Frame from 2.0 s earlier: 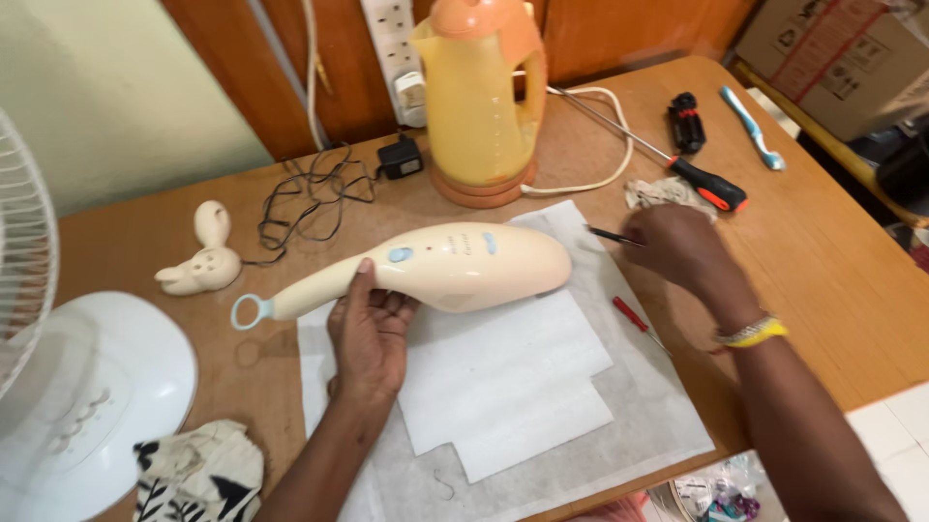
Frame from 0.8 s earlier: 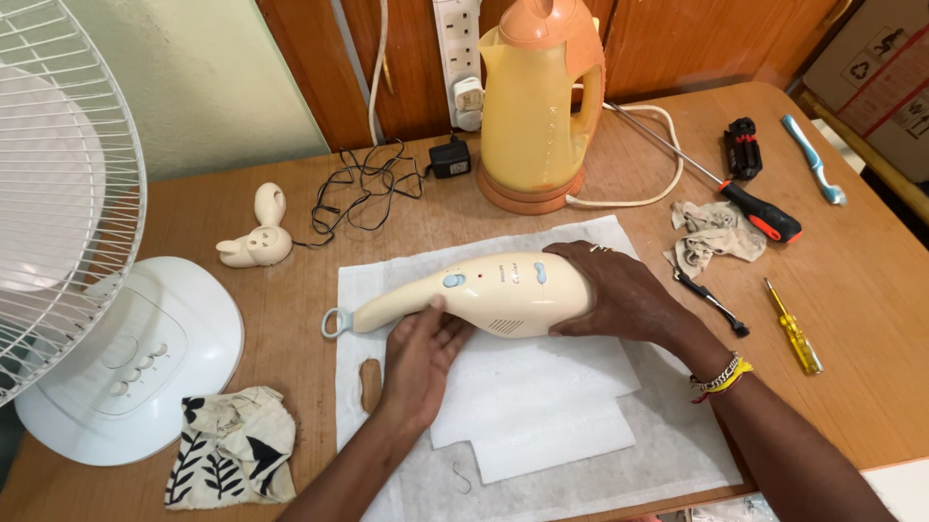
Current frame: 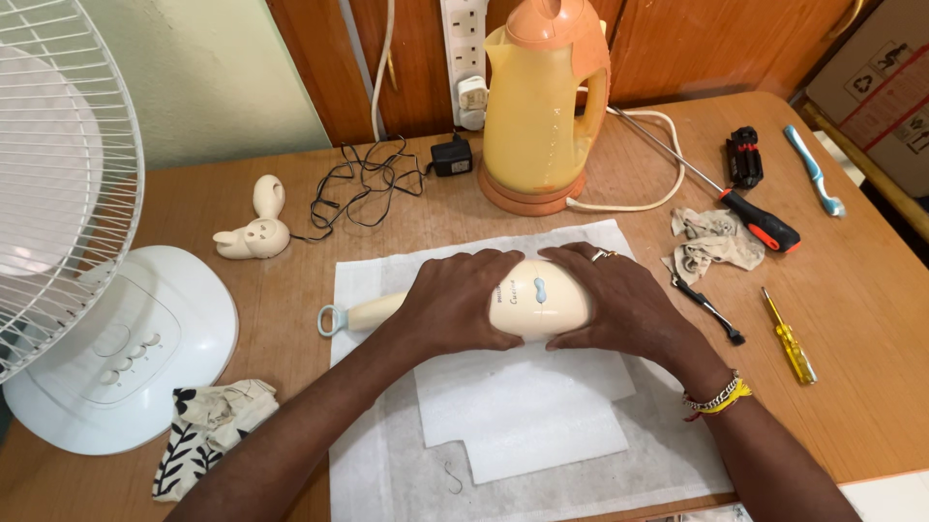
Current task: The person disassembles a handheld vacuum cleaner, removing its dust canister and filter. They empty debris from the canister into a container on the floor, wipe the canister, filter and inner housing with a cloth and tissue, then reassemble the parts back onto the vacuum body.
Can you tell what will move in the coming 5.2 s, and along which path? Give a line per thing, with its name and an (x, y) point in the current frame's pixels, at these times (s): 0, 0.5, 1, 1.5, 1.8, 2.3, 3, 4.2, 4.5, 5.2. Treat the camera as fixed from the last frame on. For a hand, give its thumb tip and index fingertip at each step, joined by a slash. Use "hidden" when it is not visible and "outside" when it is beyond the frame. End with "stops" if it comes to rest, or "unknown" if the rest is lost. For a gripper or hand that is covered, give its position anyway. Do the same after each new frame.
cream handheld vacuum body: (464, 302) (485, 310) (486, 329) (490, 337) (488, 343) (489, 346) (483, 334) (415, 297) stops
cream dust canister: (575, 299) (571, 309) (570, 316) (573, 325) (571, 328) (573, 331) (573, 324) (585, 345) (634, 367) (873, 441)
white filter with clear plastic frame: hidden hidden hidden hidden hidden hidden hidden (590, 336) (638, 358) (873, 442)
left hand: (513, 345)/(518, 261) (508, 360)/(525, 267) (464, 348)/(541, 301) (473, 347)/(547, 309) (465, 358)/(546, 313) (470, 353)/(544, 317) (455, 344)/(532, 301) (556, 411)/(532, 272) (616, 367)/(595, 308) (856, 439)/(838, 378)
right hand: (555, 351)/(547, 253) (546, 361)/(542, 265) (542, 364)/(538, 273) (545, 371)/(542, 277) (544, 374)/(542, 281) (544, 377)/(542, 284) (553, 372)/(545, 279) (609, 385)/(575, 293) (652, 405)/(631, 308) (853, 478)/(870, 376)

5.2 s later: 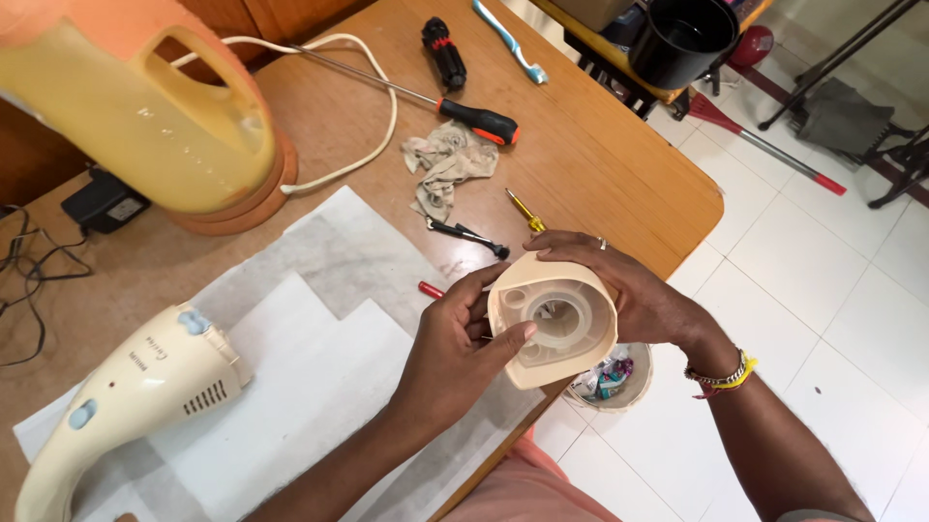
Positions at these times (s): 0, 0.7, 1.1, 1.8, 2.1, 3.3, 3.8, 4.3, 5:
cream dust canister: (552, 319) (428, 302) (374, 298) (371, 298) (363, 295) (304, 260) (313, 269) stops
white filter with clear plastic frame: (556, 316) (412, 305) (334, 321) (320, 333) (319, 332) (331, 365) (413, 328) (481, 308) (715, 360)
left hand: (534, 330)/(518, 271) (440, 367)/(357, 262) (382, 361)/(284, 287) (370, 369)/(268, 294) (363, 366)/(253, 300) (298, 322)/(165, 297) (338, 316)/(290, 288) (461, 355)/(439, 307) (709, 336)/(713, 328)
right hand: (562, 347)/(536, 257) (489, 308)/(475, 248) (361, 360)/(342, 342) (358, 356)/(326, 345) (348, 357)/(330, 344) (383, 400)/(348, 393) (440, 360)/(423, 348) (515, 349)/(489, 326) (715, 355)/(695, 337)

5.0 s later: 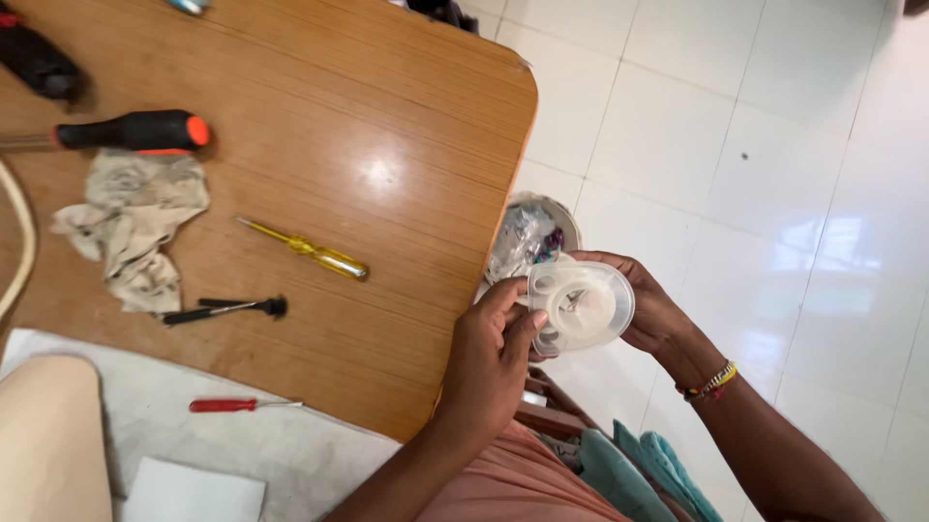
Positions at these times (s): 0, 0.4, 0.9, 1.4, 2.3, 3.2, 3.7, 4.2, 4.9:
white filter with clear plastic frame: (578, 304) (593, 298) (582, 240) (555, 239) (545, 260) (545, 258) (546, 259) (536, 272) (543, 265)
left hand: (545, 312)/(551, 291) (565, 291)/(561, 275) (520, 329)/(533, 293) (485, 354)/(491, 320) (509, 358)/(513, 327) (510, 356)/(518, 327) (507, 365)/(517, 332) (504, 363)/(515, 330) (510, 363)/(521, 335)
right hand: (586, 278)/(564, 258) (599, 277)/(573, 262) (600, 229)/(592, 219) (570, 224)/(572, 221) (560, 246)/(561, 250) (558, 252)/(560, 253) (539, 271)/(539, 275) (542, 281)/(539, 285) (547, 268)/(549, 269)

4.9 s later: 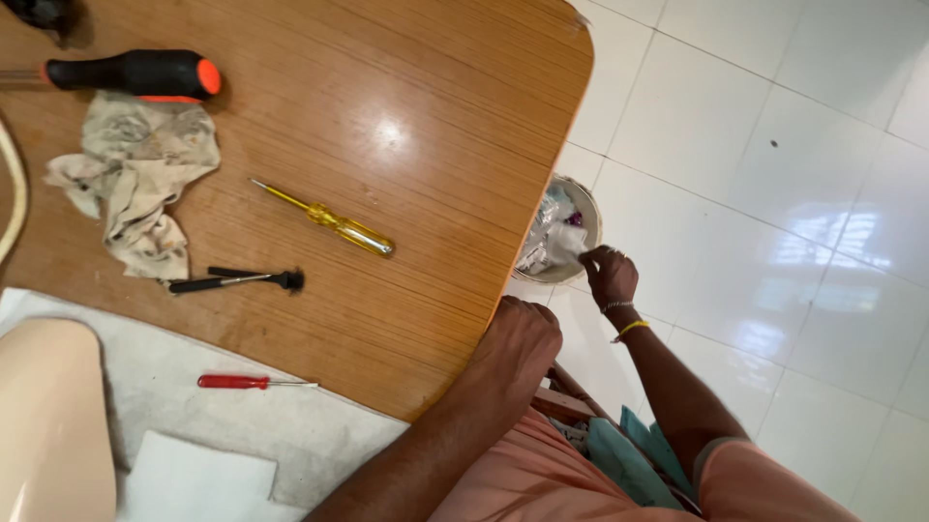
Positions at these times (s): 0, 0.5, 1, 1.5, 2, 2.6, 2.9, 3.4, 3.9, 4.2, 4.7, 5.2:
white filter with clear plastic frame: (568, 245) (573, 240) (581, 256) (621, 268) (616, 306) (630, 318) (456, 313) outside outside outside outside outside
left hand: (540, 352)/(553, 323) (541, 353)/(554, 328) (536, 355)/(543, 332) (553, 328)/(593, 255) (595, 360)/(606, 262) (616, 426)/(575, 316) (391, 493)/(306, 343) outside outside outside outside outside
right hand: (572, 248)/(573, 249) (574, 234)/(576, 234) (590, 231)/(591, 229) (611, 213)/(587, 215) (592, 255)/(572, 244) (633, 223)/(593, 217) (481, 197)/(444, 188) outside/(49, 514) outside outside (181, 512)/outside outside

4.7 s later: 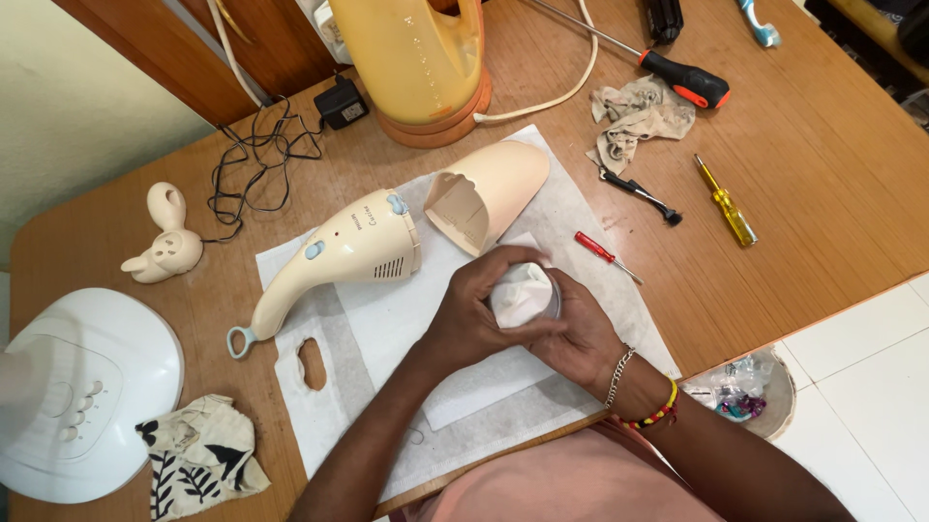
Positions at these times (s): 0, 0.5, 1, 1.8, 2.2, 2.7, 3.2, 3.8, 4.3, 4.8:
white filter with clear plastic frame: (524, 296) (458, 260) (475, 322) (517, 297) (502, 285) (487, 282) (568, 313) (466, 282) (495, 277) (512, 263)
left hand: (557, 338)/(541, 252) (467, 247)/(460, 215) (436, 274)/(474, 276) (469, 257)/(509, 256) (429, 248)/(499, 248) (418, 253)/(480, 244) (599, 346)/(554, 265) (517, 289)/(455, 235) (434, 258)/(492, 236) (458, 244)/(512, 226)
right hand: (543, 268)/(513, 268) (543, 272)/(508, 267) (820, 377)/(804, 373) unknown

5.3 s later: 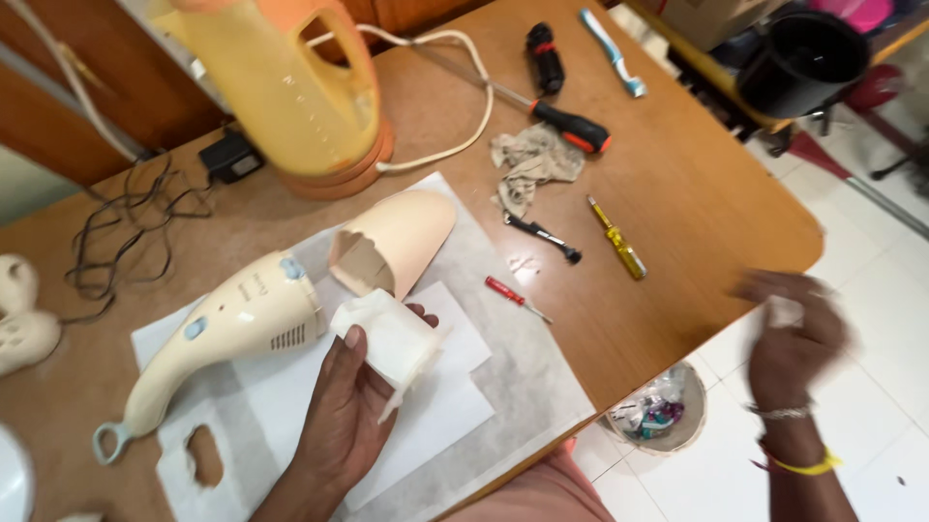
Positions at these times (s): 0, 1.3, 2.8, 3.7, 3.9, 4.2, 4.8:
white filter with clear plastic frame: (389, 342) (425, 339) (435, 303) (813, 379) (815, 368) (804, 371) (563, 294)
small black brush: (556, 244) (586, 256) (460, 310) outside outside (862, 401) (731, 338)
left hand: (350, 328)/(393, 307) (368, 308)/(419, 291) (382, 280)/(435, 256) (813, 404)/(811, 336) (830, 392)/(828, 333) (806, 390)/(808, 340) (525, 263)/(554, 240)
right hand: (747, 289)/(739, 289) (588, 261)/(586, 240) (475, 326)/(460, 317) outside outside (884, 420)/(866, 399) (790, 362)/(788, 362)

